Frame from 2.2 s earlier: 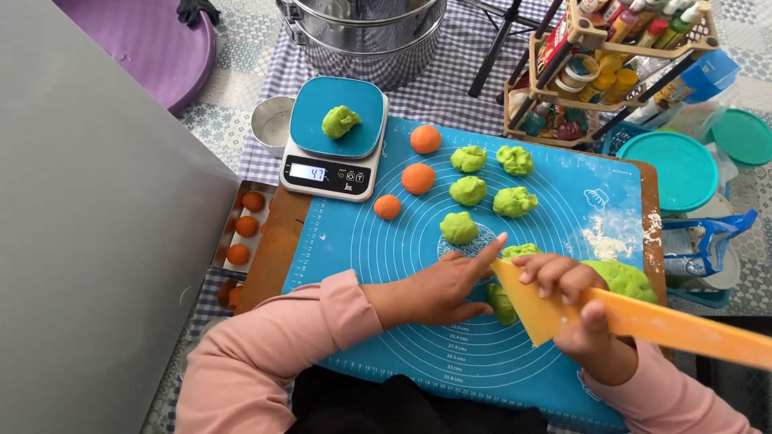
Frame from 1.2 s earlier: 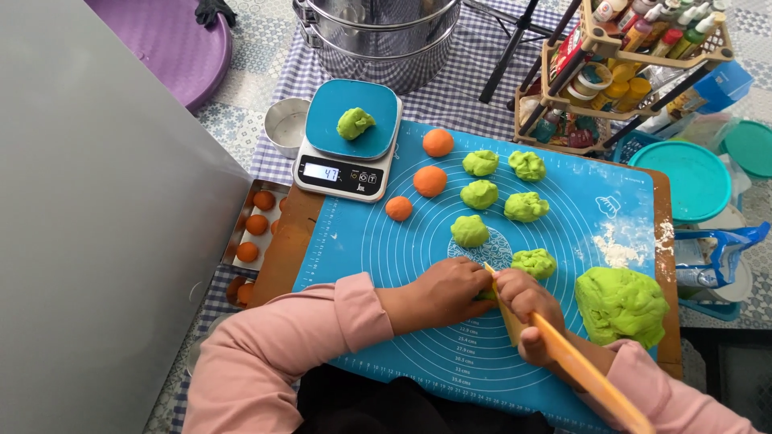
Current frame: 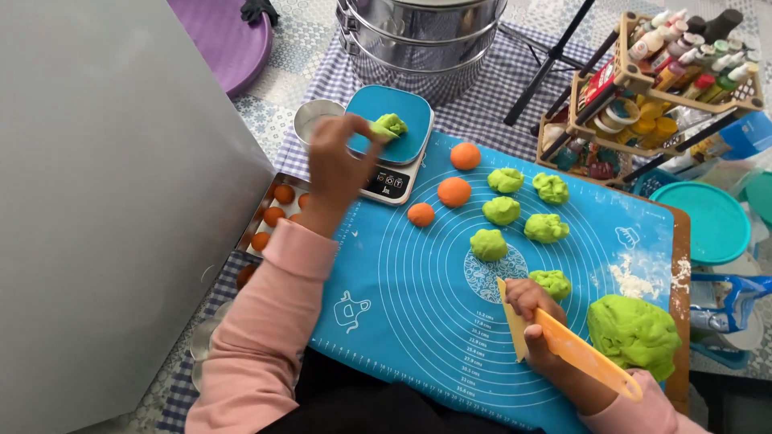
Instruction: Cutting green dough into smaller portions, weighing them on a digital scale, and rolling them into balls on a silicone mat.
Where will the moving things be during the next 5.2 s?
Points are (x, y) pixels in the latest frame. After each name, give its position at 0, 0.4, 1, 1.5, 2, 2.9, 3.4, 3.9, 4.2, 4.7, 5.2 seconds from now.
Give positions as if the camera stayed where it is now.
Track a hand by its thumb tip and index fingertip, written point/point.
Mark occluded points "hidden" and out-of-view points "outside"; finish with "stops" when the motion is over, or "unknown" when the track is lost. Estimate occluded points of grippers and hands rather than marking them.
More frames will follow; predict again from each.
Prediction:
orange plastic dough scraper: (557, 336) (553, 337) (550, 334) (550, 330) (549, 331) (594, 364) (589, 360) (560, 363) (570, 342) (562, 340) (562, 333)
tiny green dough scrap: hidden hidden hidden hidden hidden hidden hidden hidden (491, 294) (372, 113) (374, 119)
left hand: (388, 140)/(372, 135) (370, 121)/(360, 126) (258, 195)/(246, 228) (242, 241)/(229, 268) (310, 181)/(315, 174) (507, 305)/(525, 290) (510, 305)/(499, 301) (498, 308)/(488, 306) (492, 301)/(489, 297) (375, 117)/(363, 121) (374, 121)/(365, 122)
right hand: (535, 333)/(524, 323) (531, 335)/(521, 323) (531, 336)/(520, 323) (535, 334)/(523, 317) (530, 336)/(514, 317) (617, 408)/(576, 356) (592, 377)/(552, 339) (547, 359)/(527, 337) (554, 342)/(534, 329) (550, 347)/(522, 326) (556, 346)/(514, 305)

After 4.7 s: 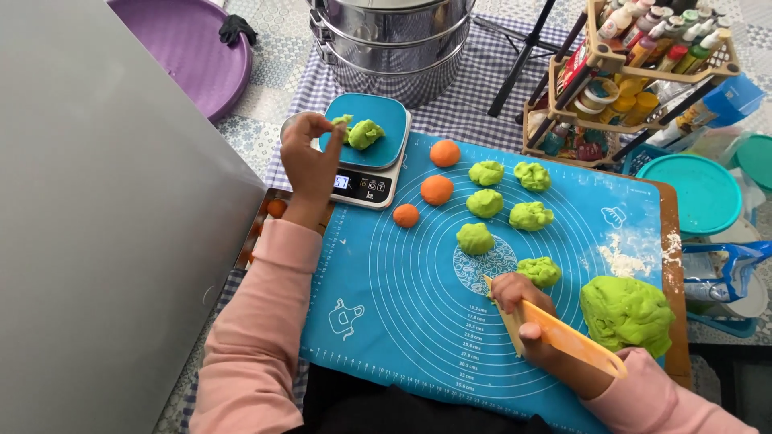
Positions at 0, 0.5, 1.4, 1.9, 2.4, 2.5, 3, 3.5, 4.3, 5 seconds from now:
orange plastic dough scraper: (545, 325) (545, 319) (539, 320) (538, 322) (541, 321) (538, 322) (517, 351) (562, 346) (498, 370) (500, 358)
green dough portion: (365, 134) (365, 134) (365, 134) (363, 135) (388, 159) (412, 186) hidden hidden (431, 261) (446, 254)
left hand: (345, 126)/(334, 131) (347, 129)/(339, 131) (315, 118)/(322, 129) (374, 141)/(354, 124) (381, 161)/(399, 144) (403, 189)/(425, 169) (478, 279)/(471, 280) (474, 309)/(446, 300) (458, 258)/(461, 253) (462, 261)/(460, 242)
right hand: (532, 334)/(509, 315) (538, 333)/(499, 296) (512, 314)/(490, 289) (512, 316)/(485, 293) (518, 322)/(485, 292) (514, 322)/(484, 291) (493, 354)/(470, 308) (546, 355)/(501, 314) (469, 380)/(463, 342) (478, 376)/(457, 324)

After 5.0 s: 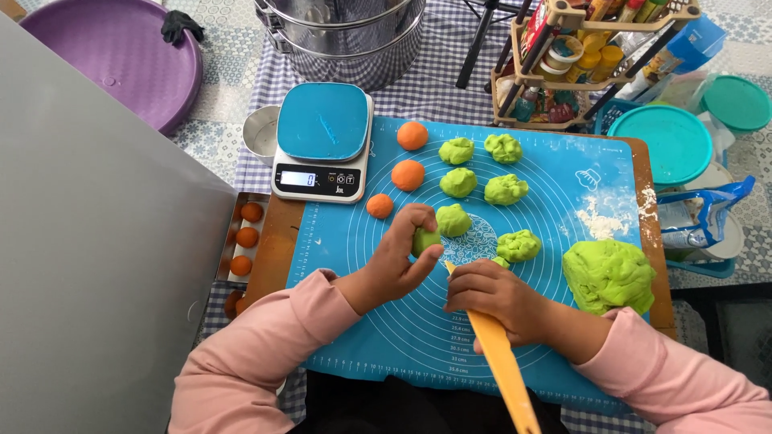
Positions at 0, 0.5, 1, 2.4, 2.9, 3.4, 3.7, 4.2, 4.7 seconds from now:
orange plastic dough scraper: (491, 339) (530, 320) (532, 321) (539, 319) (540, 318) (549, 322) stops
green dough portion: (425, 241) (428, 259) (425, 257) (430, 273) (437, 248) (427, 269) (430, 256) (431, 270) (424, 257)
left hand: (440, 247)/(437, 228) (457, 262)/(445, 249) (439, 256)/(444, 227) (458, 273)/(436, 275) (457, 255)/(459, 234) (452, 264)/(438, 267) (451, 257)/(448, 248) (462, 286)/(447, 267) (445, 252)/(438, 240)
right hand: (471, 360)/(445, 310) (504, 333)/(460, 299) (505, 331)/(462, 298) (512, 330)/(465, 299) (513, 328)/(466, 298) (523, 332)/(471, 301) stops

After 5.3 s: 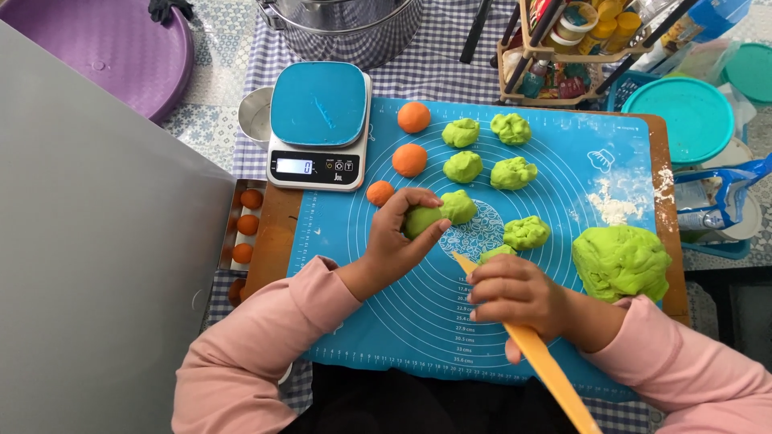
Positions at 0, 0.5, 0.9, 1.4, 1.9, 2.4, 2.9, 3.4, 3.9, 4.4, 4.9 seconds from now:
orange plastic dough scraper: (526, 338) (489, 342) (477, 335) (467, 336) (467, 336) (467, 336) (467, 336) (467, 336) (467, 343) (730, 331) (672, 291)
green dough portion: (422, 222) (414, 225) (424, 224) (450, 267) (543, 184) (564, 151) (552, 148) stops
left hand: (444, 221)/(434, 206) (416, 208)/(426, 199) (424, 209)/(426, 188) (430, 270)/(449, 230) (446, 260)/(441, 206) (464, 257)/(467, 219) (466, 261)/(472, 225) (437, 230)/(438, 196) (438, 226)/(440, 193) (449, 238)/(453, 212) (462, 247)/(468, 236)
right hand: (513, 365)/(473, 316) (459, 357)/(453, 322) (481, 373)/(437, 321) (446, 307)/(450, 246) (535, 184)/(543, 161) (551, 159)/(553, 132) (539, 142)/(551, 97) (515, 262)/(486, 249) (450, 371)/(439, 342) outside/(765, 329) (623, 269)/(616, 265)

